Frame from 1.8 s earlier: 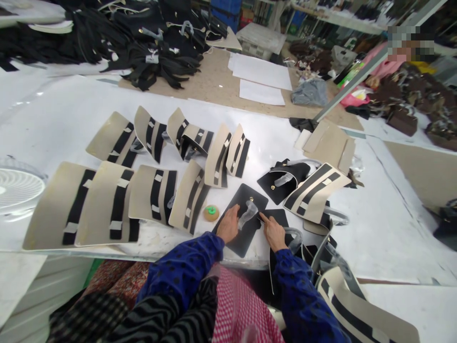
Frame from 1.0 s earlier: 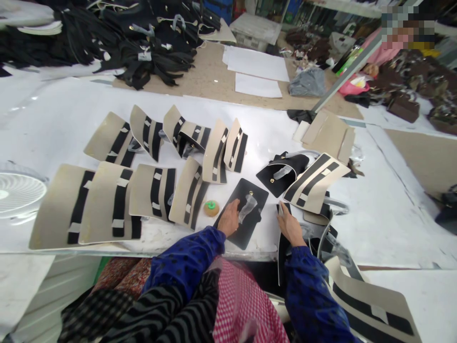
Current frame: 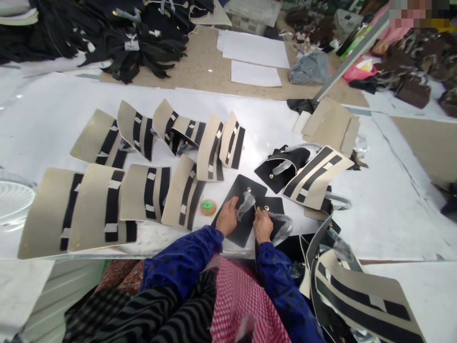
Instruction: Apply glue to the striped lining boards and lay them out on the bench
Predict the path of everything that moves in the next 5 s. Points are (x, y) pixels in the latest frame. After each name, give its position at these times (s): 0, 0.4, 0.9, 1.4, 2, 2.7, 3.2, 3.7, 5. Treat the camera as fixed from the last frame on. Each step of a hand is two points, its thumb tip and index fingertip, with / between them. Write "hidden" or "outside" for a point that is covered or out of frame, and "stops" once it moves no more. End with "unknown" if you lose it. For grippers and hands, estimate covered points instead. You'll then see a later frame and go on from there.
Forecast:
black panel with wrapped handle and striped beige lining: (271, 231) (278, 227) (266, 229) (277, 227) (316, 199) stops
large plain black panel: hidden hidden hidden hidden hidden hidden (268, 292) hidden (293, 231)
right hand: (251, 211)/(255, 208) (266, 206)/(266, 207) (255, 207)/(257, 206) (281, 196)/(285, 196) (383, 227)/(382, 225) (266, 273)/(275, 269) (271, 277)/(275, 277) unknown

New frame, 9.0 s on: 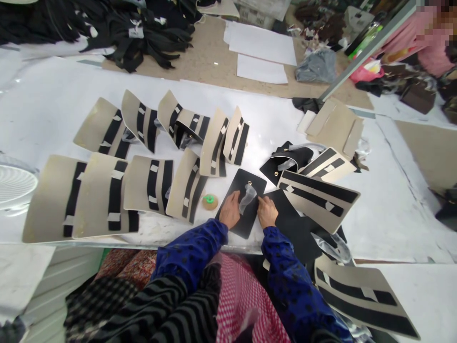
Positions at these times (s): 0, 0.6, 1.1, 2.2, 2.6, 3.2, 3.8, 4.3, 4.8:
large plain black panel: (291, 229) (296, 237) (292, 238) (297, 240) (293, 236) (291, 241) (292, 240) (314, 253) (339, 280)
right hand: (256, 203)/(259, 199) (259, 207)/(263, 204) (257, 206)/(260, 202) (260, 214)/(263, 211) (256, 211)/(260, 207) (253, 215)/(257, 211) (254, 213)/(258, 210) (267, 221)/(270, 221) (368, 291)/(354, 278)

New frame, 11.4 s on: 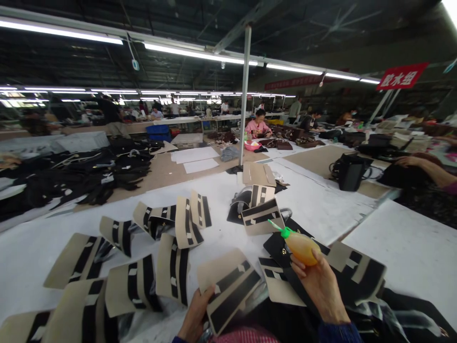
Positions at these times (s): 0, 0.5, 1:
black panel with wrapped handle and striped beige lining: (230, 278) (227, 263) (254, 265)
amber glue bottle with green nozzle: (301, 248) (304, 236) (287, 253)
right hand: (311, 248)/(305, 245) (307, 240)/(300, 225) (279, 275)/(294, 221)

